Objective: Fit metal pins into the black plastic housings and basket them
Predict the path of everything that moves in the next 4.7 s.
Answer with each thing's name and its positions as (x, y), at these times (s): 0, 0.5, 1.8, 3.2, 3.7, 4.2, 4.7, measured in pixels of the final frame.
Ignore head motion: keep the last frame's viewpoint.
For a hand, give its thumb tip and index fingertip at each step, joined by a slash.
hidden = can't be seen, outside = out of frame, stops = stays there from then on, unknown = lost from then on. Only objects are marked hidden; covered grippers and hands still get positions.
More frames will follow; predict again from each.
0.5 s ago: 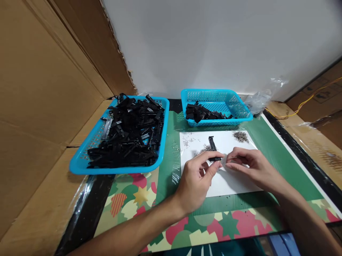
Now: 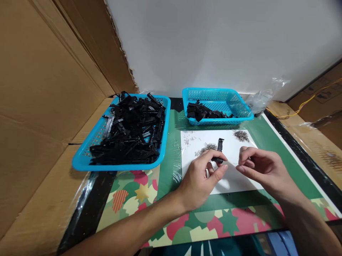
black plastic housing: (220, 150) (224, 156) (227, 160) (236, 166) (231, 170) (230, 172) (221, 175)
thin metal pick tool: (248, 159) (243, 164) (251, 187) (250, 183) (254, 176) (266, 164) (238, 162)
left hand: (229, 166)/(227, 162) (231, 168)/(230, 170) (235, 176)/(230, 158) (231, 168)/(235, 182) (229, 175)/(227, 169) (224, 179)/(226, 174) (223, 179)/(227, 182)
right hand: (236, 167)/(240, 167) (230, 167)/(231, 170) (240, 172)/(236, 176) (240, 173)/(233, 176) (238, 172)/(232, 172) (261, 157)/(244, 160) (228, 161)/(229, 173)

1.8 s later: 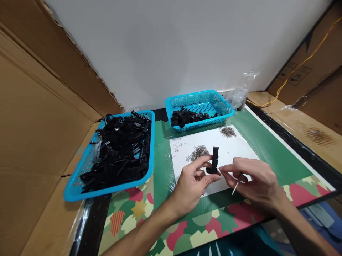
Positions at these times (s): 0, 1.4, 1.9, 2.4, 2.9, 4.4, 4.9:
black plastic housing: (214, 161) (222, 166) (220, 170) (221, 172) (214, 177) (221, 169) (204, 105)
thin metal pick tool: (237, 184) (236, 180) (241, 171) (249, 158) (225, 161) (248, 161) (254, 162)
left hand: (222, 176)/(218, 159) (216, 170)/(225, 181) (218, 175)/(217, 170) (216, 180)/(218, 174) (216, 180)/(219, 182) (215, 176)/(216, 172) (208, 105)/(206, 102)
right hand: (226, 171)/(222, 176) (226, 172)/(220, 177) (227, 171)/(221, 172) (242, 153)/(231, 157) (214, 163)/(220, 173) (239, 157)/(238, 173) (244, 164)/(244, 172)

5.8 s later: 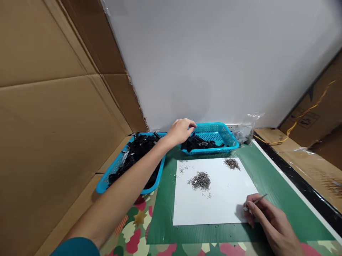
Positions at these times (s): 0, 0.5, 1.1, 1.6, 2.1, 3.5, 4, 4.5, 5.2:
black plastic housing: hidden hidden (163, 127) (220, 198) (216, 200) (210, 192) (208, 189) (209, 192) (219, 202)
thin metal pick tool: (256, 202) (257, 203) (257, 196) (240, 182) (241, 183) (231, 192) (225, 193) (227, 212) (246, 206)
left hand: (193, 127)/(196, 128) (155, 143)/(159, 141) (166, 130)/(169, 124) (227, 194)/(227, 180) (217, 187)/(215, 192) (222, 199)/(223, 199) (220, 195)/(216, 198) (218, 195)/(214, 207) (228, 211)/(226, 191)
right hand: (248, 202)/(246, 212) (248, 203)/(247, 212) (252, 194)/(254, 212) (231, 182)/(230, 185) (232, 181)/(233, 186) (222, 193)/(225, 199) (219, 191)/(218, 196) (224, 198)/(217, 202) (234, 193)/(235, 200)

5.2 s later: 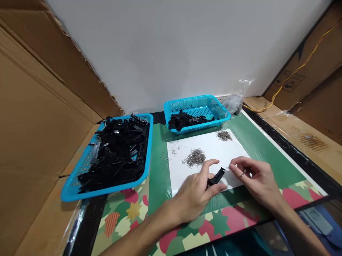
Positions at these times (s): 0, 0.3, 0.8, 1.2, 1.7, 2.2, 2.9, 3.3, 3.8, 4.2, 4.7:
black plastic housing: (216, 177) (219, 180) (218, 179) (220, 182) (221, 181) (220, 180) (221, 180) (221, 178) (217, 174) (202, 162) (203, 162)
thin metal pick tool: (242, 174) (237, 178) (233, 182) (233, 184) (235, 184) (250, 159) (238, 167) (239, 167) (242, 160) (227, 137) (224, 136)
left hand: (227, 184)/(221, 165) (229, 185)/(220, 180) (229, 183)/(218, 182) (234, 193)/(219, 184) (232, 189)/(220, 183) (231, 190)/(220, 185) (232, 191)/(220, 183) (229, 186)/(220, 183) (227, 184)/(220, 179) (209, 169)/(204, 170) (209, 171)/(208, 173)
right hand: (230, 166)/(230, 171) (226, 171)/(225, 178) (226, 175)/(225, 178) (226, 176)/(227, 182) (226, 178)/(229, 185) (246, 157)/(235, 158) (227, 169)/(229, 175) (226, 170)/(228, 175) (236, 158)/(238, 172) (220, 137)/(221, 140) (218, 137)/(218, 139)

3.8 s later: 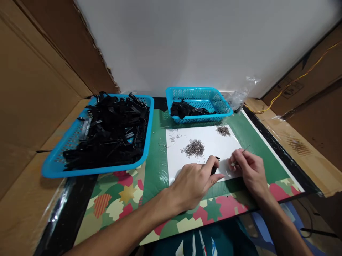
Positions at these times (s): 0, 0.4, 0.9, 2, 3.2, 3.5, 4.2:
black plastic housing: (215, 165) (203, 151) (203, 152) (203, 149) (201, 146) (197, 144) (196, 144)
thin metal pick tool: (240, 154) (226, 131) (224, 130) (228, 155) (240, 144) (232, 154) (231, 148)
left hand: (224, 174)/(216, 169) (209, 159)/(204, 159) (209, 160)/(207, 163) (214, 159)/(212, 162) (208, 156)/(210, 160) (205, 152)/(206, 157) (204, 151)/(206, 157)
right hand: (236, 151)/(234, 164) (220, 130)/(220, 134) (218, 130)/(217, 133) (218, 157)/(217, 157) (231, 141)/(228, 142) (221, 151)/(222, 161) (230, 141)/(227, 155)

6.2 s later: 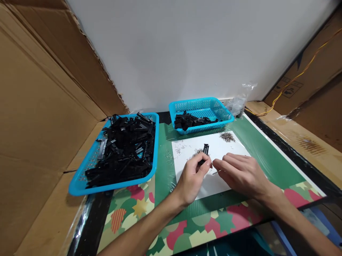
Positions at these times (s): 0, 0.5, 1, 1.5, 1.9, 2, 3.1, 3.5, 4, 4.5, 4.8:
black plastic housing: (205, 154) (210, 154) (216, 155) (218, 154) (216, 155) (216, 155) (222, 160) (222, 162) (221, 166) (222, 166) (222, 169)
thin metal pick tool: (217, 171) (228, 169) (226, 174) (224, 171) (226, 169) (227, 170) (238, 167) (239, 168) (242, 176) (246, 172) (237, 164)
left hand: (212, 160)/(211, 170) (213, 158)/(210, 144) (219, 167)/(219, 148) (213, 165)/(219, 146) (215, 165)/(220, 147) (216, 165)/(219, 147) (214, 161)/(219, 153) (218, 169)/(217, 163) (216, 172)/(217, 169) (216, 173)/(218, 171) (217, 175)/(220, 174)
right hand: (222, 165)/(216, 170) (224, 167)/(220, 168) (226, 167)/(222, 171) (224, 165)/(220, 169) (222, 163)/(219, 168) (223, 164)/(219, 168) (225, 162)/(220, 167) (224, 165)/(221, 168) (231, 173)/(225, 170) (235, 166)/(227, 159) (226, 165)/(222, 165)

